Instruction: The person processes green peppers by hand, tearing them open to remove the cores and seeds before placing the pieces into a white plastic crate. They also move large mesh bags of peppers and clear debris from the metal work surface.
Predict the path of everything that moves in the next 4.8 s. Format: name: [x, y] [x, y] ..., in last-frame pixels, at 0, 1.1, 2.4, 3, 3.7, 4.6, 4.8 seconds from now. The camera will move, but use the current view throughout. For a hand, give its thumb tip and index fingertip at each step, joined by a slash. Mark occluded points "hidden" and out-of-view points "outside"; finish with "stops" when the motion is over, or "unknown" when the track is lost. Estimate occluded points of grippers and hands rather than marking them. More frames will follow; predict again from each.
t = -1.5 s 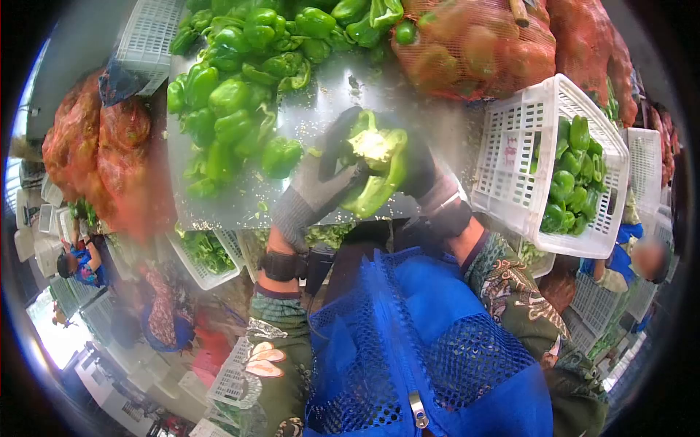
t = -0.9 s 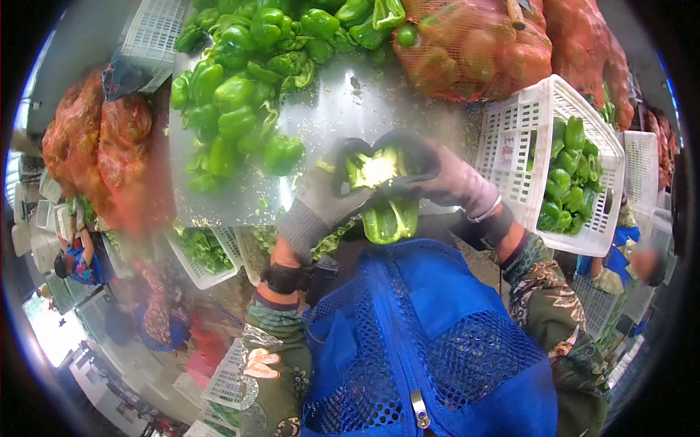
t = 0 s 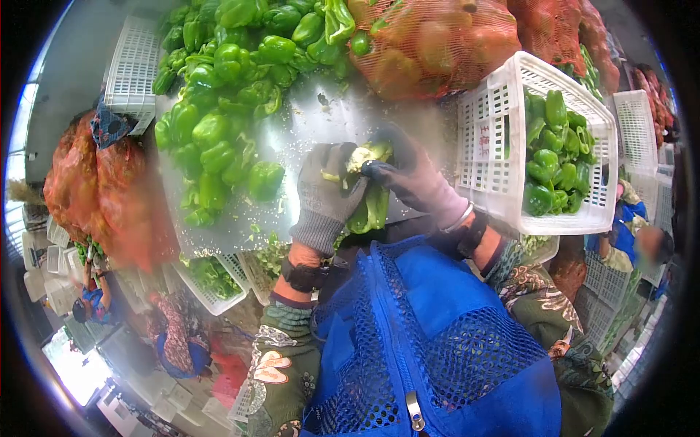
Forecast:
torn green bell pepper: [370, 188] [374, 187] [365, 199] [576, 96] hidden hidden hidden
pale pepper core with seeds: [360, 160] [271, 245] hidden hidden hidden hidden hidden
round green bell pepper: [265, 180] [265, 180] [265, 180] [265, 180] [265, 172] [309, 172] [312, 183]
left hand: [362, 179]/[352, 144] [283, 245]/[277, 234] [284, 171]/[287, 166] [299, 227]/[293, 214] [268, 187]/[246, 168] [316, 183]/[299, 168] [320, 193]/[292, 168]
right hand: [368, 167]/[370, 144] [397, 133]/[387, 135] [375, 170]/[352, 165] [560, 105]/[573, 80] [546, 99]/[552, 87] [313, 164]/[312, 152] [314, 178]/[312, 160]

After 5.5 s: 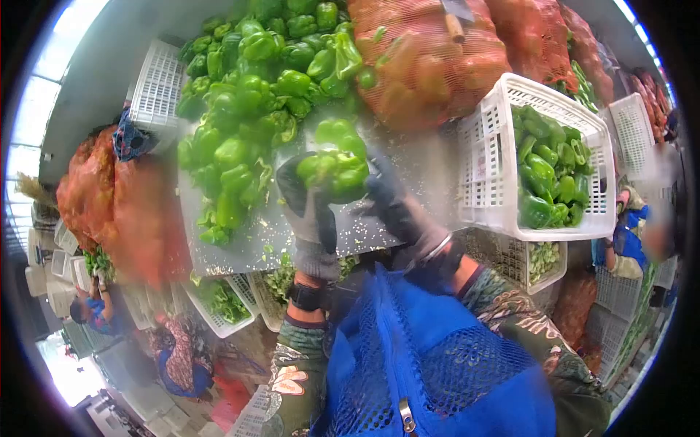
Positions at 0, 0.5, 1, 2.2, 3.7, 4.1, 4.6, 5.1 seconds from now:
round green bell pepper: [337, 162] [395, 143] [411, 140] [457, 151] hidden hidden hidden hidden
broken green bell pepper: [280, 126] [280, 126] [280, 126] [280, 126] [280, 126] [278, 119] [325, 143] [354, 145]
left hand: [320, 177]/[308, 158] [381, 171]/[375, 159] [390, 164]/[384, 147] [297, 292]/[283, 274] [318, 240]/[313, 229] [286, 119]/[263, 113] [342, 151]/[319, 126] [365, 159]/[347, 134]
right hand: [365, 173]/[364, 149] [401, 153]/[403, 126] [406, 158]/[392, 152] [489, 136]/[417, 121] [565, 156]/[567, 146] [578, 120]/[575, 112] [477, 120]/[466, 125] [368, 137]/[363, 123]

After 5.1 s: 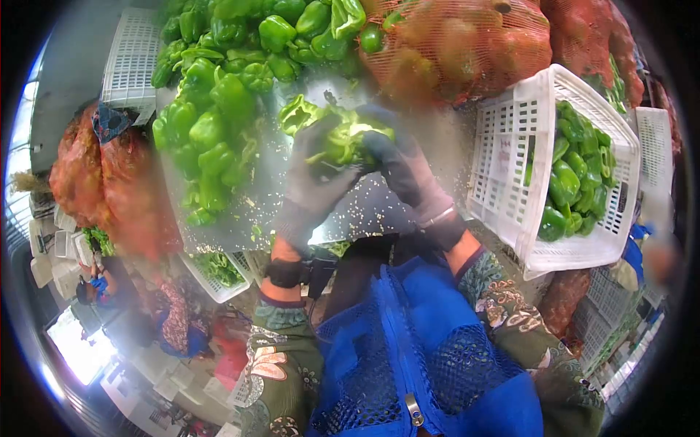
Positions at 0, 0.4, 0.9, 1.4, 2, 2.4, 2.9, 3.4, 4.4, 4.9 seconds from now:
broken green bell pepper: [348, 140] [334, 184] [336, 209] [297, 183] [389, 141] [445, 152] [469, 168] [431, 178] [382, 186] [416, 168]
left hand: [360, 168]/[338, 129] [358, 215]/[330, 195] [361, 243]/[334, 235] [338, 215]/[331, 197] [515, 277]/[535, 214] [436, 176]/[425, 137] [482, 208]/[480, 174] [408, 178]/[408, 145] [396, 226]/[391, 197] [295, 257]/[290, 245]
right hand: [366, 138]/[362, 113] [362, 188]/[365, 173] [356, 188]/[353, 178] [333, 233]/[327, 181] [437, 180]/[409, 138] [466, 201]/[454, 140] [462, 174]/[454, 154] [458, 186]/[418, 162] [413, 195]/[374, 171] [460, 152]/[401, 138]

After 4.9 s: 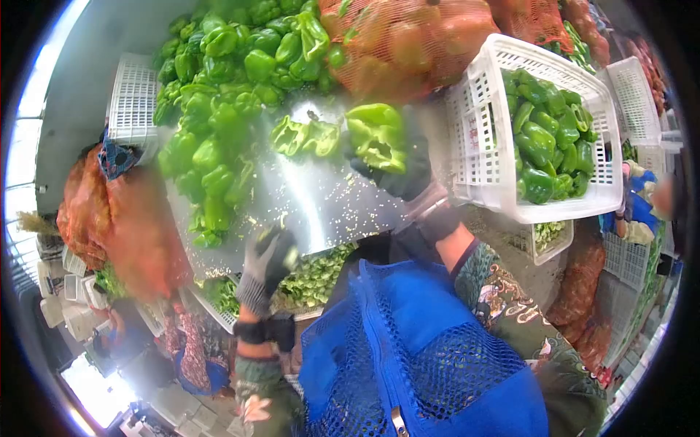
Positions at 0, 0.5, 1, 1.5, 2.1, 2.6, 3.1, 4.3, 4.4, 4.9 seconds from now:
broken green bell pepper: [377, 137] [491, 116] [562, 110] hidden hidden hidden hidden hidden hidden hidden
ragged green pepper piece: [290, 135] [290, 135] [290, 135] [290, 134] [299, 134] [336, 164] [399, 169] hidden hidden hidden
hollow green pepper half: [322, 139] [322, 139] [322, 139] [322, 139] [322, 139] [322, 139] [322, 139] [322, 139] [322, 139] [354, 130]
left hand: [290, 243]/[286, 235] [291, 290]/[280, 279] [300, 209]/[291, 198] [305, 142]/[295, 143] [296, 143]/[286, 121] [326, 152]/[319, 131] [361, 150]/[362, 143] [303, 156]/[293, 140] [317, 145]/[306, 127] [329, 120]/[326, 111]
right hand: [408, 113]/[361, 116] [487, 134]/[505, 96] [558, 127]/[563, 112] [545, 89]/[523, 83] [371, 167]/[368, 161] [376, 178]/[369, 155] [422, 145]/[386, 131] [586, 178]/[592, 179] [592, 169]/[595, 172] [438, 136]/[426, 126]

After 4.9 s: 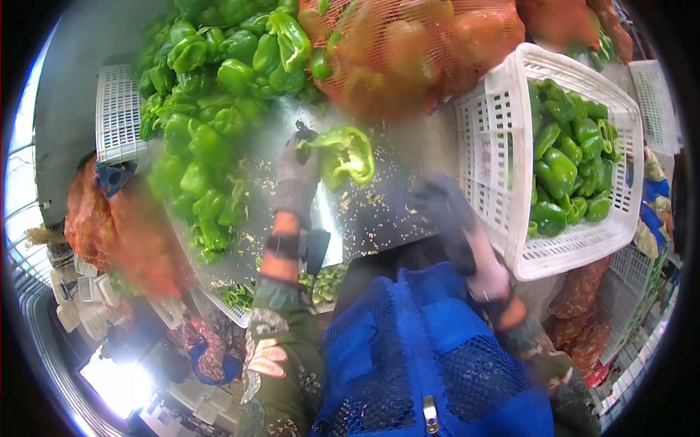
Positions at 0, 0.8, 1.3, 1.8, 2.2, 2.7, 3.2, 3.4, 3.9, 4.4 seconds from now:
hollow green pepper half: [346, 155] [349, 211] [355, 213] [329, 190] [606, 193] [607, 202] hidden hidden hidden hidden
long split green pepper: [290, 40] [290, 40] [290, 40] [290, 40] [290, 40] [290, 40] [290, 40] [290, 40] [262, 33] [374, 184]
left hand: [315, 148]/[312, 136] [346, 218]/[351, 207] [330, 239]/[332, 224] [287, 215]/[282, 196] [268, 291]/[265, 283] [280, 256]/[280, 245] [293, 252]/[282, 238] [274, 167]/[262, 155] [288, 35]/[284, 42] [369, 240]/[382, 209]
right hand: [439, 205]/[428, 177] [340, 242]/[342, 198] [396, 207]/[353, 186] [357, 218]/[336, 169] [589, 232]/[616, 184] [602, 212]/[610, 197] unknown

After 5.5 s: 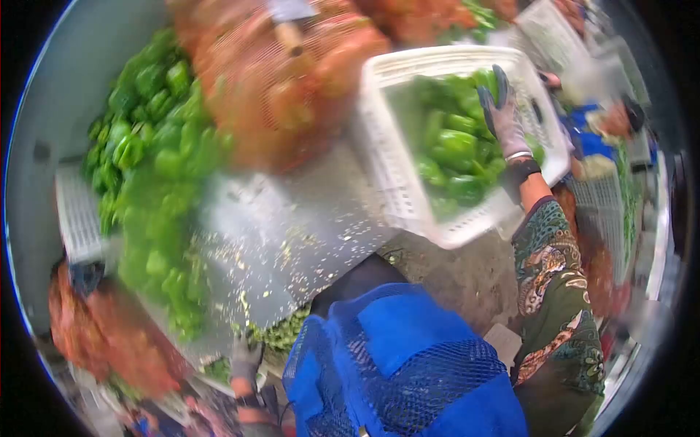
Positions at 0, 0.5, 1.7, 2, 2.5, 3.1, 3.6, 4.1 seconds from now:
large green bell pepper: [205, 154] [205, 154] [288, 290] [276, 295] [281, 263] [296, 259] [331, 245] [331, 252]
left hand: [264, 339]/[253, 327] [212, 187]/[193, 174] [274, 339]/[243, 316] [251, 344]/[225, 326] [238, 273]/[244, 267] [248, 272]/[251, 253] [195, 306]/[223, 284] [335, 308]/[313, 279]
right hand: [486, 94]/[499, 74] [462, 85]/[463, 71] [251, 327]/[231, 311] [262, 318]/[235, 327] [274, 287]/[255, 289] [296, 268]/[263, 278] [329, 288]/[295, 258] [377, 314]/[334, 284]

